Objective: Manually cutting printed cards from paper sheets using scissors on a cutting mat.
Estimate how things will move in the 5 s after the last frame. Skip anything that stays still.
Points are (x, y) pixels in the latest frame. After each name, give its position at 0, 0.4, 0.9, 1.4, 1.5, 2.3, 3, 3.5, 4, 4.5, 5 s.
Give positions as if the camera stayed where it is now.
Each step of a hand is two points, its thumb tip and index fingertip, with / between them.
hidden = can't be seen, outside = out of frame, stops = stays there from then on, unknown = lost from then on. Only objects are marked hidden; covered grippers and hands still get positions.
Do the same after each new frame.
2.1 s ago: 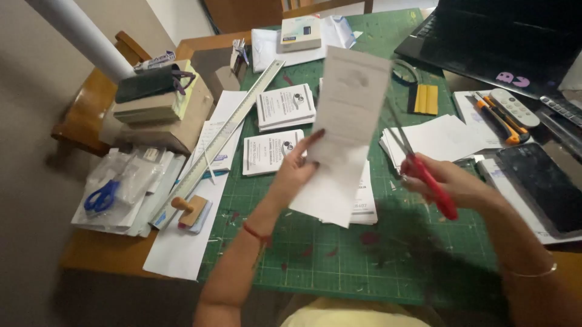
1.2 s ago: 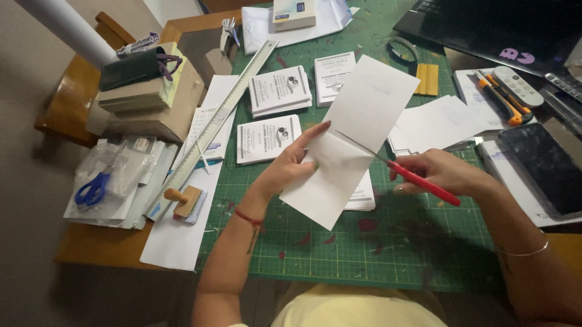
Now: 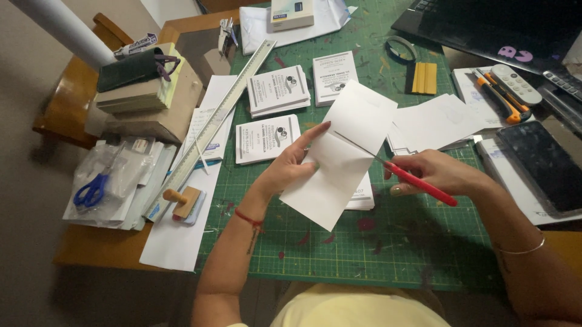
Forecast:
red-handled scissors: (396, 169) (396, 168) (396, 167) (397, 165) (398, 166) (396, 174) (396, 173) (395, 169) (439, 119) (452, 116) (403, 144)
printed paper sheet: (341, 153) (338, 156) (343, 155) (350, 149) (352, 148) (345, 164) (342, 165) (343, 164) (360, 176) (370, 162) (371, 185)
left hand: (316, 167)/(328, 124) (315, 167)/(328, 124) (316, 165)/(329, 123) (316, 166)/(329, 124) (319, 156)/(329, 125) (327, 165)/(336, 129) (326, 164)/(336, 129) (324, 162)/(332, 124) (336, 173)/(347, 136) (312, 148)/(316, 118) (338, 161)/(325, 124)
right hand: (393, 191)/(387, 181) (394, 190)/(393, 185) (396, 189)/(399, 186) (398, 188)/(396, 182) (399, 188)/(398, 183) (394, 195)/(396, 189) (397, 194)/(393, 188) (397, 189)/(394, 180) (418, 128)/(408, 131) (408, 127)/(410, 128) (378, 162)/(378, 164)

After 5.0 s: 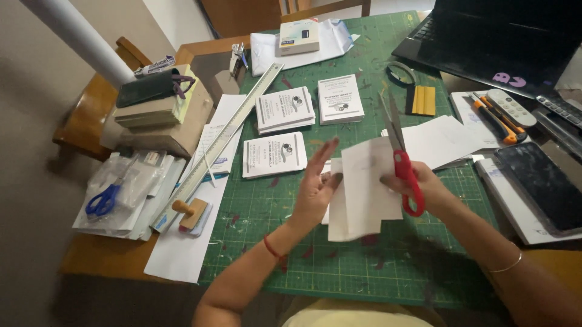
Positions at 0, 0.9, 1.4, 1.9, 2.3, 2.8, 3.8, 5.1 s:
red-handled scissors: (402, 162) (403, 161) (449, 145) (566, 121) (535, 116) (482, 130) (459, 133) (416, 155)
printed paper sheet: (366, 189) (364, 172) (371, 155) (443, 128) (444, 143) (429, 146) stops
printed paper sheet: (363, 203) (363, 203) (363, 203) (363, 203) (363, 203) (363, 203) (354, 187) (373, 166)
left hand: (340, 176)/(328, 142) (355, 185)/(356, 173) (344, 167)/(341, 153) (400, 131)/(409, 117) (408, 139)/(404, 123) (445, 173)/(435, 121) (350, 225)/(355, 177) (325, 158)/(312, 117)
right hand: (378, 178)/(379, 181) (384, 175)/(390, 172) (423, 147)/(428, 139) (523, 110)/(529, 108) (500, 121)/(508, 115) (460, 139)/(477, 121) (436, 141)/(447, 121) (400, 168)/(397, 156)

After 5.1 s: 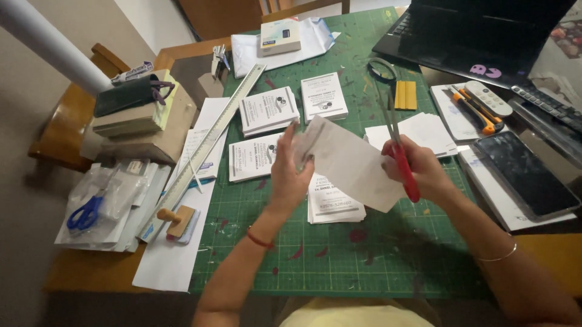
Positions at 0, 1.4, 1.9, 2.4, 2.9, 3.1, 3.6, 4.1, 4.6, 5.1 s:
red-handled scissors: (398, 150) (385, 175) (373, 186) (373, 186) (373, 185) stops
printed paper sheet: (350, 163) (306, 137) (324, 157) (326, 156) (327, 155) (328, 155) (327, 157) (326, 157) (322, 161) (317, 171)
left hand: (311, 158)/(294, 118) (296, 157)/(288, 122) (311, 171)/(309, 129) (312, 171)/(312, 131) (313, 172)/(312, 132) (313, 173)/(312, 132) (312, 174)/(311, 133) (312, 175)/(311, 133) (312, 173)/(311, 130) (309, 166)/(311, 134)
right hand: (384, 163)/(381, 151) (380, 192)/(378, 180) (371, 206)/(373, 198) (368, 205)/(374, 198) (368, 205)/(373, 198) (369, 205)/(374, 198) (372, 201)/(372, 196) (376, 197)/(374, 195) stops

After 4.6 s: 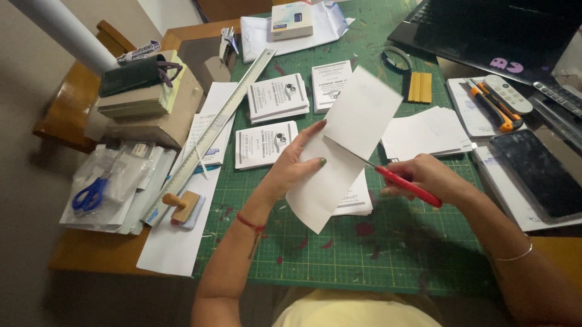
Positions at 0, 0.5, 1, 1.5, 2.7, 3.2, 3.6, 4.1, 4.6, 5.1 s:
red-handled scissors: (385, 173) (386, 175) (388, 177) (385, 176) (448, 128) (402, 146) (423, 141) (565, 113) (557, 110) (541, 117)
printed paper sheet: (344, 150) (338, 161) (339, 161) (331, 176) (369, 170) (366, 177) (376, 158) (404, 104) (439, 130) (433, 124)
left hand: (322, 162)/(323, 118) (320, 155)/(323, 122) (323, 164)/(327, 126) (326, 165)/(330, 127) (341, 175)/(357, 153) (334, 160)/(338, 145) (360, 179)/(344, 142) (376, 106)/(378, 80) (407, 113)/(416, 100) outside
right hand: (387, 190)/(387, 188) (387, 191)/(384, 188) (388, 192)/(386, 190) (387, 190)/(385, 185) (406, 136)/(408, 129) (379, 167)/(379, 166) (386, 153)/(389, 153) (528, 99)/(530, 95) (512, 105)/(517, 98) (502, 104)/(508, 101)

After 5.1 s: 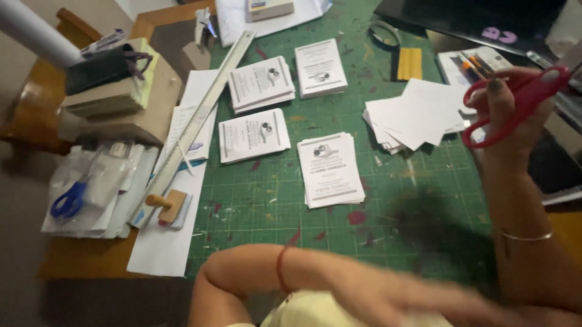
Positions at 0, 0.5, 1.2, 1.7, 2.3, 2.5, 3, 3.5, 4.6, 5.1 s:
red-handled scissors: (532, 93) (501, 98) (425, 116) (380, 153) (371, 158) (352, 170) (373, 151) (379, 154) (386, 161) (382, 161)
printed paper sheet: (331, 170) (331, 170) (319, 144) (293, 135) (317, 164) (307, 167) (312, 163) (315, 173) (326, 146) (335, 139)
left hand: outside/(512, 324) (389, 249)/(412, 192) (320, 150)/(322, 133) (288, 132)/(276, 105) (295, 139)/(285, 108) (279, 170)/(271, 141) (286, 192)/(279, 160) (316, 153)/(311, 113) (308, 164)/(319, 121) (309, 165)/(321, 121)
right hand: (492, 81)/(498, 76) (461, 91)/(467, 85) (403, 129)/(400, 119) (357, 173)/(363, 143) (357, 175)/(356, 146) (363, 180)/(344, 143) (363, 170)/(358, 133) (365, 170)/(354, 144) (382, 181)/(376, 168) (379, 181)/(374, 171)

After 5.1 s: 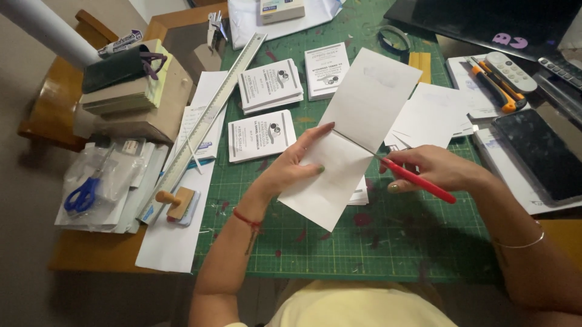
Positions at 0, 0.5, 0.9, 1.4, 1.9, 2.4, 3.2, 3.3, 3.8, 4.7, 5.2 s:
printed paper sheet: (350, 143) (351, 142) (351, 141) (350, 141) (350, 141) (353, 136) (349, 149) (349, 149) (349, 150) (340, 174) (340, 172)
left hand: (320, 168)/(333, 124) (320, 166)/(332, 125) (319, 168)/(332, 125) (318, 168)/(331, 125) (318, 168)/(331, 126) (320, 148)/(322, 124) (325, 148)/(336, 152) (325, 148)/(337, 154) (326, 149)/(335, 160) (338, 155)/(335, 167) (339, 154)/(336, 168)
right hand: (390, 186)/(384, 176) (389, 187)/(384, 175) (389, 186)/(383, 177) (392, 186)/(388, 179) (392, 185)/(393, 182) (396, 182)/(393, 178) (392, 188)/(392, 184) (391, 188)/(390, 183) (389, 189)/(393, 185) (384, 187)/(381, 184) (384, 186)/(382, 183)

